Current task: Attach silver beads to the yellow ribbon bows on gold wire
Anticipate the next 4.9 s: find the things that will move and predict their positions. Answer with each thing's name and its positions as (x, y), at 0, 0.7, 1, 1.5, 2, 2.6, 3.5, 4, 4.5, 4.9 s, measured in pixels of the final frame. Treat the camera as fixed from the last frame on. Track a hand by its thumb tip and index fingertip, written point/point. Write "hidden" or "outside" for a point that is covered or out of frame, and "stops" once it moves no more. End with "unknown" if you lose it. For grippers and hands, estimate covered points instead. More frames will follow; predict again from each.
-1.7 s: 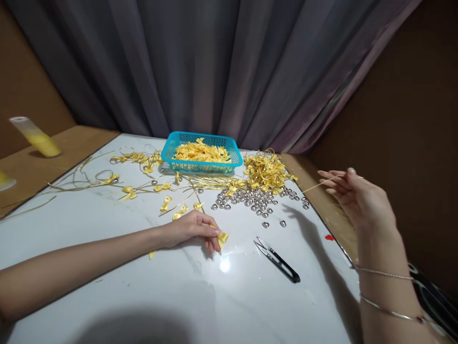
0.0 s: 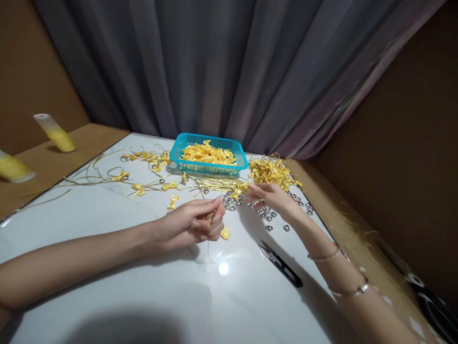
thin gold wire needle with thread: (211, 216) (195, 193) (178, 195) (216, 220) (252, 242) (249, 237) (250, 234) (250, 229) (249, 232) (248, 226)
left hand: (223, 200)/(214, 222) (199, 173)/(209, 188) (185, 199)/(175, 217) (262, 249)/(253, 258) (254, 245)/(246, 253) (254, 238)/(247, 248) (249, 236)/(251, 244) (251, 231)/(248, 241) (249, 229)/(246, 236) (248, 225)/(246, 232)
right hand: (248, 183)/(246, 191) (224, 228)/(219, 243) (228, 241)/(229, 261) (257, 251)/(245, 251) (262, 243)/(266, 256) (265, 242)/(249, 243) (251, 234)/(255, 246) (247, 236)/(243, 240) (249, 233)/(250, 243) (253, 232)/(245, 231)

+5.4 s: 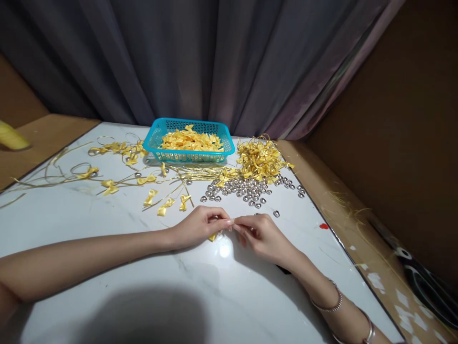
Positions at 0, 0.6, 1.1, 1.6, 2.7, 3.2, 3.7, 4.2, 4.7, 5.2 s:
left hand: (232, 222)/(231, 230) (230, 221)/(228, 227) (230, 218)/(228, 227) (230, 216)/(228, 223) (228, 229)/(232, 218) (225, 228)/(225, 225) (225, 225)/(227, 227) (225, 221)/(227, 224) stops
right hand: (237, 227)/(242, 244) (239, 232)/(235, 241) (235, 226)/(232, 232) (239, 225)/(227, 223) (237, 224)/(228, 232) (235, 222)/(228, 230) (235, 222)/(230, 229) (236, 221)/(232, 224) (238, 221)/(233, 222) (250, 228)/(234, 224)

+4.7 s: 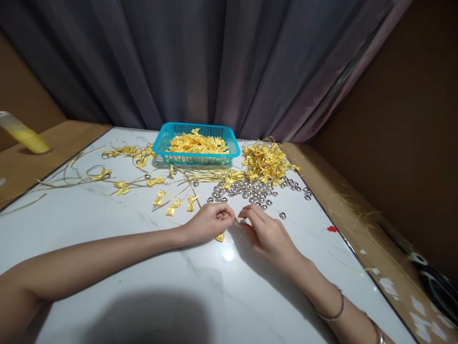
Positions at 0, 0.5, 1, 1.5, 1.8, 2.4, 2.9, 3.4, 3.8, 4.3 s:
left hand: (233, 220)/(234, 223) (232, 219)/(236, 221) (233, 217)/(236, 220) (239, 218)/(240, 221) (238, 219)/(240, 224) (239, 220)/(240, 226) (236, 219)/(237, 228) (235, 216)/(235, 224) (233, 212)/(233, 220) (234, 209)/(233, 217)
right hand: (245, 221)/(240, 223) (256, 229)/(241, 225) (253, 224)/(244, 225) (250, 225)/(238, 213) (247, 226)/(235, 218) (244, 227)/(237, 226) (247, 227)/(239, 230) (251, 226)/(246, 234) (254, 225)/(252, 236) (243, 220)/(234, 214)

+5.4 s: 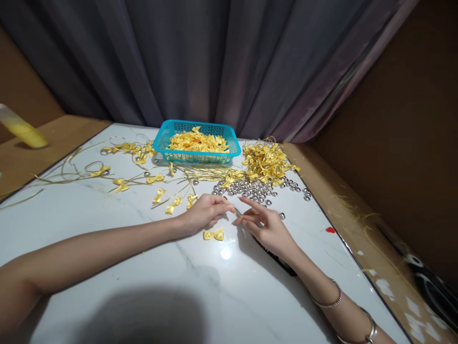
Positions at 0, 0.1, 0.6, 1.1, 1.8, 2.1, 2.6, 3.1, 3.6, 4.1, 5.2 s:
yellow ribbon bow: (213, 234) (213, 234) (213, 234) (213, 234) (213, 234) (215, 235) (214, 233) (215, 224) (197, 216) (206, 210) (208, 217)
thin gold wire needle with thread: (235, 210) (235, 210) (223, 206) (205, 199) (280, 149) (311, 169) hidden hidden hidden hidden (213, 226)
left hand: (236, 207)/(234, 212) (236, 206)/(234, 212) (240, 223)/(246, 232) (219, 274)/(217, 281) (223, 307)/(232, 287) (215, 243)/(213, 238) (212, 229)/(214, 234) (210, 223)/(210, 229) (198, 233)/(206, 231) (203, 208)/(212, 217) (206, 214)/(206, 230)
right hand: (247, 221)/(238, 196) (246, 222)/(237, 197) (240, 218)/(222, 208) (196, 185)/(190, 183) (285, 158)/(279, 151) (305, 186)/(300, 189) (220, 239)/(216, 247) (211, 224)/(214, 232) (198, 224)/(195, 232) (209, 212)/(211, 216) (216, 226)/(213, 233)

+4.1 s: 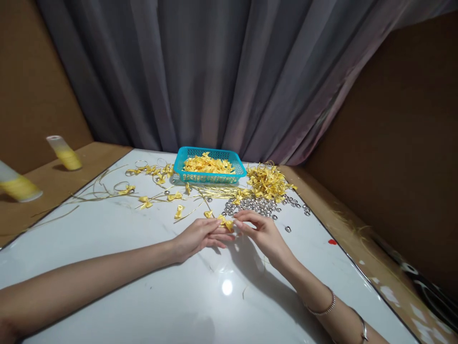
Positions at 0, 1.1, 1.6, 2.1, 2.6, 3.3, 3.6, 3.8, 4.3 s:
yellow ribbon bow: (225, 223) (226, 230) (226, 231) (227, 230) (227, 230) (226, 230) (227, 231) (225, 228) (233, 245)
thin gold wire needle with thread: hidden (236, 235) (229, 243) (228, 242) (228, 242) (227, 238) (227, 235) hidden hidden
left hand: (226, 220)/(231, 229) (227, 226)/(227, 241) (228, 227)/(223, 240) (229, 226)/(224, 240) (229, 227)/(225, 240) (225, 231)/(216, 248) (227, 233)/(218, 251) (227, 230)/(219, 244) (233, 242)/(226, 254)
right hand: (233, 222)/(233, 227) (239, 235)/(236, 242) (232, 247)/(231, 263) (233, 246)/(232, 263) (234, 247)/(234, 263) (231, 243)/(232, 263) (230, 239)/(233, 259) (235, 227)/(240, 233) (234, 233)/(237, 221)

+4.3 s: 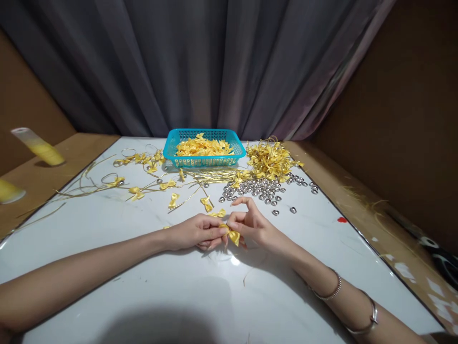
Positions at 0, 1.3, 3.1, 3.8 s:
yellow ribbon bow: (231, 233) (221, 224) (226, 230) (226, 233)
thin gold wire needle with thread: hidden hidden (317, 183) (243, 200)
left hand: (230, 230)/(223, 243) (227, 227)/(228, 234) (227, 223)/(229, 240) (226, 226)/(226, 244)
right hand: (229, 222)/(234, 208) (228, 217)/(239, 203) (321, 172)/(324, 171) (249, 204)/(245, 205)

